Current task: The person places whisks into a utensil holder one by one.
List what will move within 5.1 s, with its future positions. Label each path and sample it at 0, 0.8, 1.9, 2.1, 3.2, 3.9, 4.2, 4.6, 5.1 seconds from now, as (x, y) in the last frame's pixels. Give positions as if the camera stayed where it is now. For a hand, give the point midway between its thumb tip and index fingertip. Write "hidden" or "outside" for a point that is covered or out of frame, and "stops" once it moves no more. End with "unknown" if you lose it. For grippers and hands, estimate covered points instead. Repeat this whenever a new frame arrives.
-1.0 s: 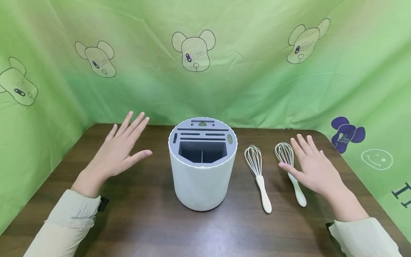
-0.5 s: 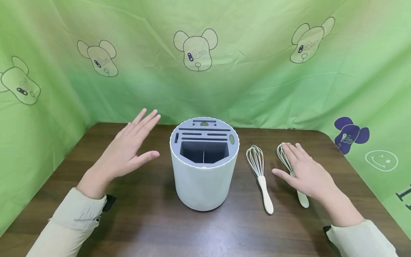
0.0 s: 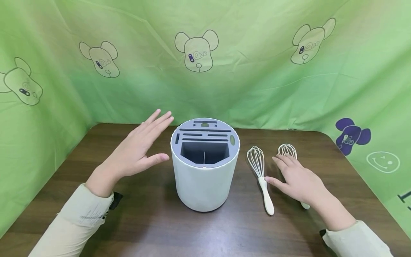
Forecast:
white whisk: (262, 179) (262, 179) (262, 179) (263, 179) (264, 174) (264, 168) (262, 167) (261, 164) (259, 160)
left hand: (183, 137) (200, 142) unknown
right hand: (280, 168) (274, 177) (272, 182) (273, 181) (273, 176) (272, 170) (271, 168) (270, 165) (269, 162)

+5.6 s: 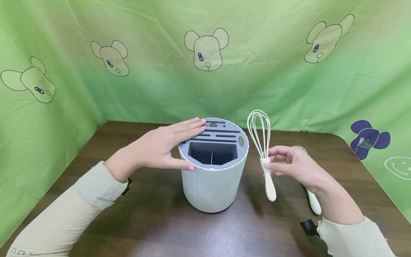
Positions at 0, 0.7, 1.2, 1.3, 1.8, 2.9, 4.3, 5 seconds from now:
white whisk: (265, 160) (262, 159) (260, 154) (259, 152) (253, 143) (213, 114) (198, 141) (195, 153)
right hand: (275, 162) (272, 161) (269, 156) (269, 155) (263, 145) (223, 118) (209, 143) (206, 152)

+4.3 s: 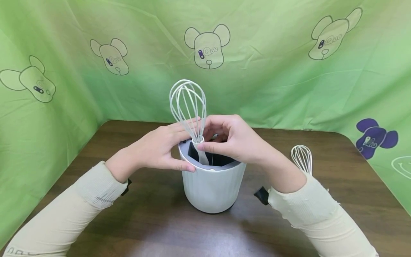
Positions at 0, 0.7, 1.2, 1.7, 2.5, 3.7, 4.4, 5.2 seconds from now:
white whisk: (198, 142) (196, 154) (196, 158) stops
right hand: (209, 144) (206, 153) (209, 149) (213, 149) (232, 168) (258, 176) (287, 170) (317, 160)

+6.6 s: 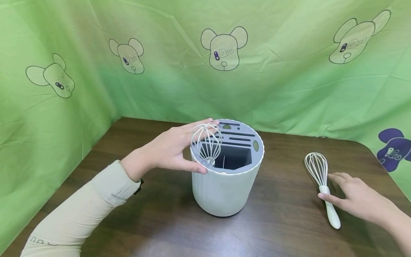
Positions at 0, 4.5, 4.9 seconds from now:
white whisk: (324, 190) hidden (302, 151)

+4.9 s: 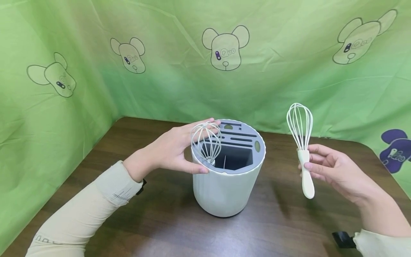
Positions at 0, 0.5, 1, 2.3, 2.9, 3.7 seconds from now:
white whisk: (304, 153) (297, 148) (288, 141) (265, 106) (255, 114) (241, 142)
right hand: (314, 160) (307, 155) (297, 150) (271, 115) (261, 121) (249, 142)

